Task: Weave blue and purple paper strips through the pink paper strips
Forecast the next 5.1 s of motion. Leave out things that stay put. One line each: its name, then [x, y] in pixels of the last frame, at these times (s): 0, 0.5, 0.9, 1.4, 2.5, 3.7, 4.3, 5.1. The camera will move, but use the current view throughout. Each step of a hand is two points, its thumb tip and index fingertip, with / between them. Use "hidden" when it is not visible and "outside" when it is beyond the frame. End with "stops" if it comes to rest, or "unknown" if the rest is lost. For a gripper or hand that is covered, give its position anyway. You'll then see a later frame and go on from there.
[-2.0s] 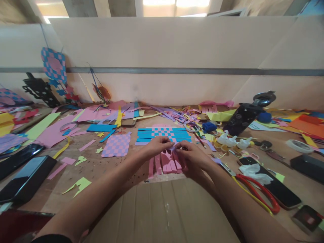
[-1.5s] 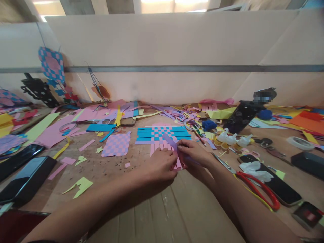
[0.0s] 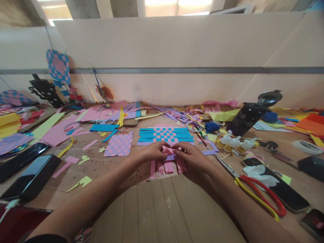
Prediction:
purple paper strip: [171, 157] [204, 154] [169, 149] [168, 149] [199, 153] [198, 155] [195, 157] [199, 160]
left hand: [166, 158]/[171, 149] [168, 155]/[172, 144] [169, 159]/[165, 157] [164, 163]/[163, 167] [167, 154]/[165, 156] [158, 161]/[163, 152] [156, 167]/[153, 172] [151, 162]/[155, 156]
right hand: [175, 152]/[171, 151] [171, 154]/[168, 155] [172, 154]/[174, 155] [173, 153]/[174, 156] [172, 159]/[172, 163] [166, 161]/[166, 164] [166, 160]/[165, 163] [165, 157]/[163, 159]

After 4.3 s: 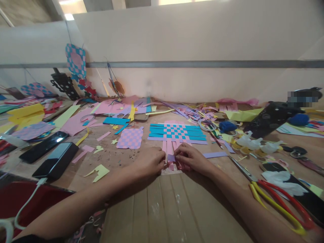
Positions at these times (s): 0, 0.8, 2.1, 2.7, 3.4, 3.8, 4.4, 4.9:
purple paper strip: [209, 155] [212, 159] [178, 151] [175, 151] [176, 150] [176, 147] [177, 144] [177, 143]
left hand: [166, 161]/[162, 166] [162, 157]/[165, 151] [164, 165]/[161, 151] [154, 152]/[155, 150] [153, 147]/[153, 148] [153, 141]/[154, 142] [152, 138]/[153, 139] [171, 153]/[174, 146]
right hand: [176, 156]/[175, 159] [176, 153]/[173, 154] [198, 168]/[195, 154] [199, 168]/[196, 154] [200, 167]/[195, 153] [199, 164]/[195, 151] [196, 159]/[192, 147] [196, 158]/[193, 146]

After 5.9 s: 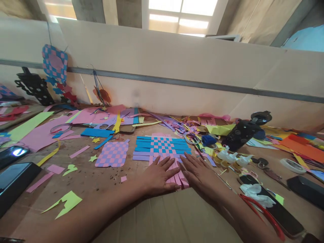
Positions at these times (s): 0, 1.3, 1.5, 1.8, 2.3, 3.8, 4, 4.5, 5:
left hand: [181, 189]/[180, 169] [155, 171]/[158, 159] [157, 177]/[161, 161] [157, 177]/[161, 161] [162, 191]/[164, 169] [163, 196]/[165, 170] [163, 196]/[165, 170] [163, 196]/[165, 170] [181, 205]/[181, 174]
right hand: [182, 172]/[178, 159] [160, 161]/[157, 153] [160, 162]/[157, 153] [161, 162]/[157, 153] [161, 163]/[155, 156] [164, 168]/[159, 161] [167, 165]/[162, 158] [170, 166]/[165, 160] [178, 165]/[173, 158]

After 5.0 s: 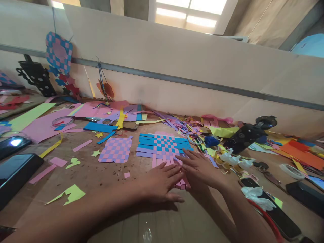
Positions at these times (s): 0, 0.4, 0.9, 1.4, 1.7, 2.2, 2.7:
right hand: [181, 164]/[176, 157] [180, 166]/[175, 159] [189, 166]/[182, 159] [187, 165]/[181, 155] [186, 163]/[181, 152] [167, 142]/[167, 135] [171, 140]/[169, 134]

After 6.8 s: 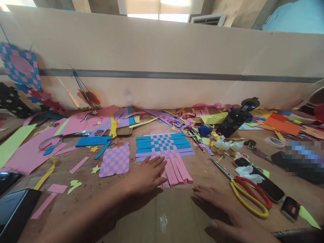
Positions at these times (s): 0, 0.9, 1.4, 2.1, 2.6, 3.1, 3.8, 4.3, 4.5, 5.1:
left hand: [167, 179]/[168, 164] [163, 189]/[164, 170] [162, 181]/[160, 164] [163, 182]/[161, 164] [167, 184]/[166, 164] [169, 186]/[169, 165] [169, 185]/[169, 167] [160, 177]/[161, 164] [157, 177]/[158, 166] [159, 180]/[160, 168]
right hand: [206, 220]/[194, 192] [168, 189]/[161, 169] [168, 186]/[163, 166] [168, 187]/[162, 168] [171, 182]/[166, 165] [170, 185]/[166, 166] [173, 183]/[170, 165] [177, 176]/[174, 165] [176, 177]/[174, 167] [176, 178]/[173, 166]

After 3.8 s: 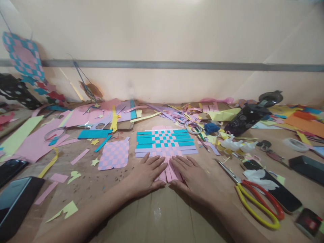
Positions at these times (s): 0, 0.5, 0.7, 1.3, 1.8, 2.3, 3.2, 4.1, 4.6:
left hand: [166, 184]/[168, 165] [158, 174]/[161, 161] [154, 175]/[158, 163] [156, 178]/[159, 166] [165, 181]/[168, 162] [174, 175]/[175, 156] [218, 100]/[212, 83] [201, 102]/[199, 100] [202, 125]/[203, 121]
right hand: [171, 182]/[169, 162] [176, 175]/[174, 163] [175, 176]/[174, 165] [175, 177]/[173, 164] [175, 176]/[172, 160] [183, 163]/[178, 154] [195, 209]/[188, 181] [236, 146]/[237, 145] [234, 155]/[237, 152]

